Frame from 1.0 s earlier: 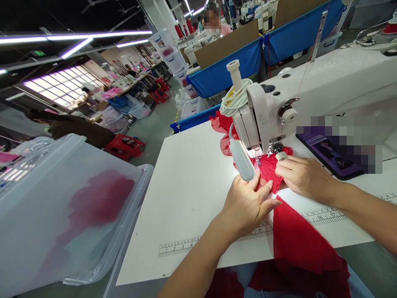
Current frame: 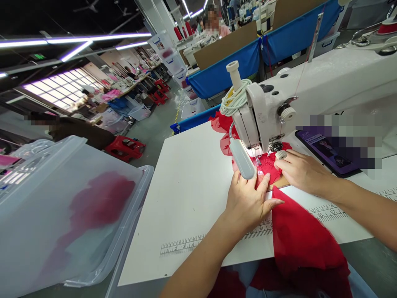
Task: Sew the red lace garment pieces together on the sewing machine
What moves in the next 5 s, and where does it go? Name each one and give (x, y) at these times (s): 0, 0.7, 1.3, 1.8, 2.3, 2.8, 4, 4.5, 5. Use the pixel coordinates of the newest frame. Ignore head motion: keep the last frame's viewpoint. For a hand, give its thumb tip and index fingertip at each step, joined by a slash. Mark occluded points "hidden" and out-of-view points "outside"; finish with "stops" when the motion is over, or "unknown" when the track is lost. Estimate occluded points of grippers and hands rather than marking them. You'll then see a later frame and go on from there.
red lace garment piece: (268, 167) (267, 164) (267, 161) (267, 160) (267, 160) (266, 159) (256, 161) (257, 161) (226, 161)
red lace garment piece: (300, 234) (300, 234) (299, 222) (298, 224) (297, 222) (296, 222) (293, 226) (292, 225) (289, 219)
left hand: (279, 199)/(268, 175) (281, 200)/(265, 171) (290, 205)/(267, 173) (288, 203)/(264, 173) (285, 199)/(263, 167) (287, 202)/(265, 174) (280, 197)/(268, 173) (274, 192)/(267, 174) (239, 176)/(228, 178)
right hand: (284, 164)/(283, 175) (285, 163)/(278, 170) (280, 178)/(266, 180) (279, 175)/(269, 179) (276, 173)/(269, 175) (277, 171)/(273, 176) (275, 166)/(266, 166) (277, 165)/(266, 166) (285, 159)/(271, 159)

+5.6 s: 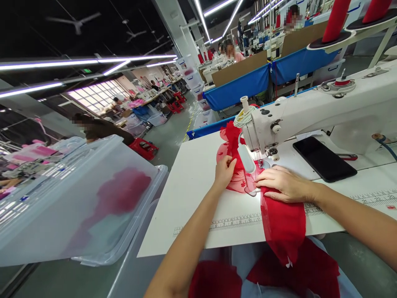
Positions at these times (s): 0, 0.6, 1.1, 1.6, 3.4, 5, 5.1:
red lace garment piece: (237, 171) (240, 174) (243, 178) (241, 176) (237, 147) stops
red lace garment piece: (283, 217) (284, 219) (283, 220) (283, 219) (283, 213) (285, 202) (283, 202)
left hand: (235, 160)/(234, 164) (237, 162)/(235, 170) (236, 163)/(241, 166) (241, 174)/(239, 175) (250, 180)/(254, 170) (294, 235)/(297, 236) (305, 241)/(299, 228)
right hand: (264, 192)/(255, 188) (266, 191)/(258, 189) (265, 193)/(255, 190) (265, 188)/(258, 187) (277, 159)/(288, 167) unknown

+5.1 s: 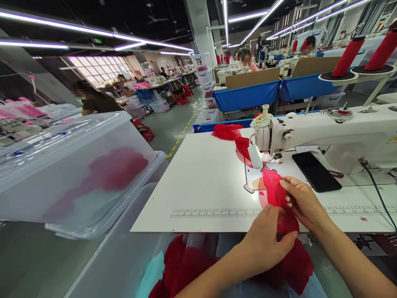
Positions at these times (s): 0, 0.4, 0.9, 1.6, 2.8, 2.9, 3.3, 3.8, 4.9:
red lace garment piece: (279, 200) (276, 202) (279, 194) (272, 204) (280, 208) (282, 207) (282, 211) (274, 204) (278, 204)
left hand: (294, 232)/(290, 223) (279, 198)/(289, 214) (273, 195)/(285, 207) (255, 187)/(259, 195) (263, 188)/(262, 193) (264, 188)/(262, 192) (257, 190)/(266, 192) (253, 175)/(250, 179) (254, 180)/(256, 185)

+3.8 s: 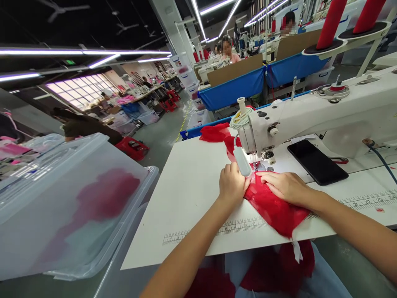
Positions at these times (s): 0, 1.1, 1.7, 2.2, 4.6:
left hand: (248, 177)/(245, 183) (250, 183)/(253, 188) (251, 184)/(254, 188) (251, 184)/(253, 190) (264, 198)/(259, 178)

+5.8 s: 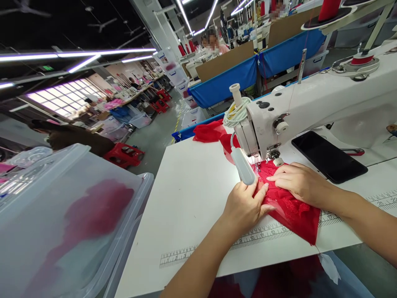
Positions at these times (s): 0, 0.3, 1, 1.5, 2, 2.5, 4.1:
red lace garment piece: (290, 205) (289, 206) (288, 205) (289, 202) (283, 194) (272, 182) (270, 179)
left hand: (277, 208)/(267, 184) (278, 210)/(266, 184) (269, 201)/(263, 179) (272, 200)/(264, 178) (283, 226)/(281, 236) (272, 197)/(272, 215) (254, 187)/(257, 192)
right hand: (286, 182)/(276, 190) (288, 182)/(275, 188) (289, 179)/(271, 182) (281, 174)/(270, 180) (305, 190)/(286, 191) (299, 187)/(288, 190) (284, 182)/(272, 180)

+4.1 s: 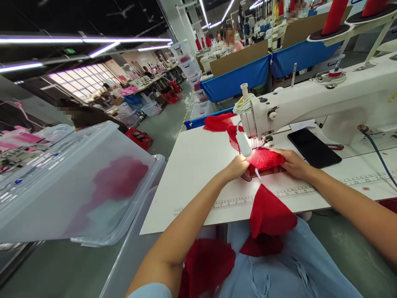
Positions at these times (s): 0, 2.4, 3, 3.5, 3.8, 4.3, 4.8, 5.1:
red lace garment piece: (263, 161) (269, 163) (271, 178) stops
left hand: (250, 167)/(251, 170) (250, 164)/(250, 170) (259, 167)/(255, 176) (251, 171)/(259, 166) stops
right hand: (273, 164)/(265, 163) (272, 162)/(274, 160) (269, 164)/(269, 172) (269, 165)/(268, 171) (269, 165)/(267, 169) (269, 166)/(267, 169) (269, 165)/(261, 165) (270, 164)/(261, 164)

